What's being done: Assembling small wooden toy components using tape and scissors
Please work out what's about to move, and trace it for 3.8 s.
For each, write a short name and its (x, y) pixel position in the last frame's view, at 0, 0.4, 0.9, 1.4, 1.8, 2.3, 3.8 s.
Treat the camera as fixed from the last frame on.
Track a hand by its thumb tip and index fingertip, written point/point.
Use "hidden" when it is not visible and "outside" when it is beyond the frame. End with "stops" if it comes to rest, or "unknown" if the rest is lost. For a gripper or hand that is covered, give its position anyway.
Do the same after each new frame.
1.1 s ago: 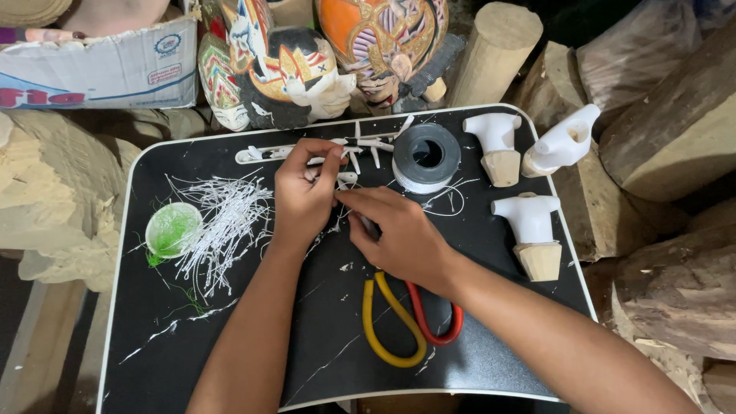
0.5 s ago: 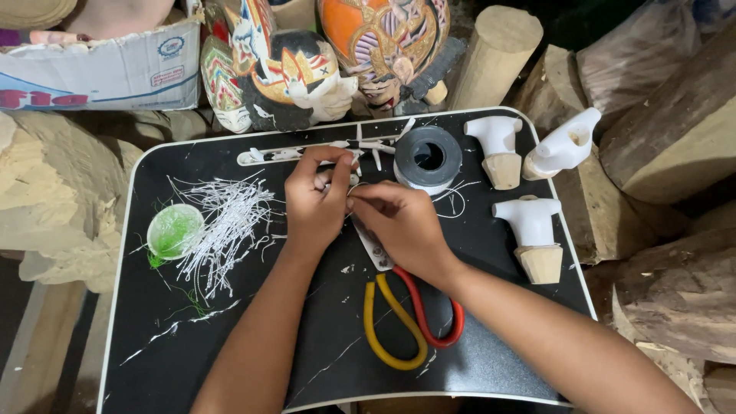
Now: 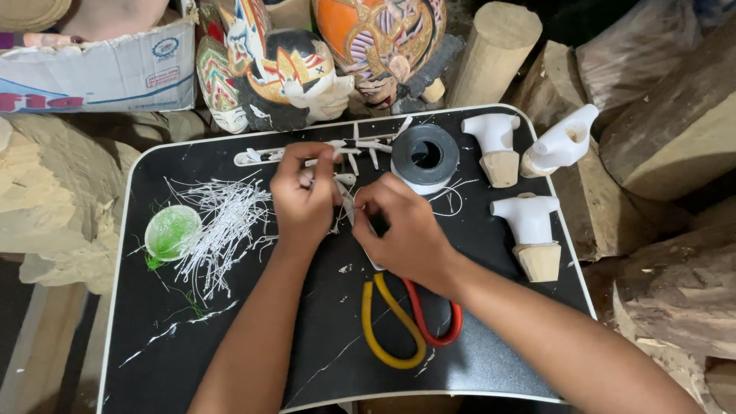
white string: (348, 205) (365, 188) (370, 185) (371, 185) (373, 195) (376, 190) (385, 180)
short white puppet arm piece: (336, 154) (321, 148) (319, 146) (312, 144) (307, 144) (306, 144) (383, 175)
long white puppet arm piece: (311, 173) (322, 162) (323, 161) (319, 162) (319, 163) (320, 162) (309, 183)
left hand: (326, 152)/(330, 150) (311, 148)/(315, 147) (309, 148)/(313, 146) (302, 146)/(306, 143) (293, 146)/(300, 142) (294, 145)/(301, 140) (374, 171)/(375, 169)
right hand: (358, 212)/(355, 206) (381, 205)/(383, 201) (389, 205)/(396, 208) (404, 212)/(406, 215) (404, 213)/(407, 217) (399, 203)/(393, 192) (386, 188)/(384, 174)

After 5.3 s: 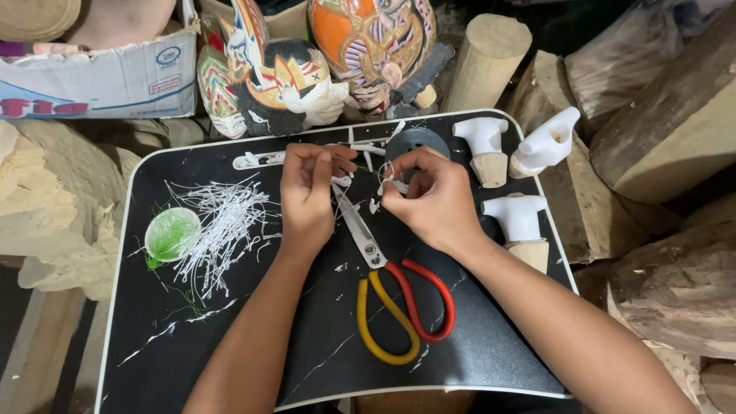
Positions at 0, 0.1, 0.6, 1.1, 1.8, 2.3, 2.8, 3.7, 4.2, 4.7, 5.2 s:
white string: (383, 175) (384, 174) (384, 178) (368, 176) (365, 184) (362, 184) (363, 194) (365, 205) (366, 211) (367, 198) (361, 193)
small white puppet hand: (373, 206) (376, 208) (374, 208) (372, 208) (360, 208) (357, 207) (357, 210) hidden hidden hidden hidden
short white puppet arm piece: (398, 185) (399, 187) (383, 192) (360, 191) (351, 188) (351, 190) (352, 200) (356, 208) (359, 207) (349, 202) (344, 198)
long white puppet arm piece: (339, 181) (341, 182) (345, 182) (327, 178) hidden hidden hidden hidden (298, 183) hidden hidden
left hand: (323, 153)/(330, 157) (323, 151)/(330, 154) (326, 155)/(330, 156) (303, 153)/(310, 152) (293, 153)/(301, 151) (298, 154)/(306, 152) (304, 160)/(310, 157) (329, 167)/(333, 167) (332, 168)/(338, 169) (315, 160)/(325, 160) (308, 161)/(318, 158)
right hand: (389, 186)/(389, 175) (387, 186)/(389, 177) (378, 195)/(383, 182) (371, 187)/(364, 178) (378, 187)/(372, 167) (373, 188)/(370, 180) (372, 192)/(370, 178) (363, 216)/(366, 209) (361, 219)/(366, 207) (383, 204)/(373, 204) (402, 216)/(386, 181)

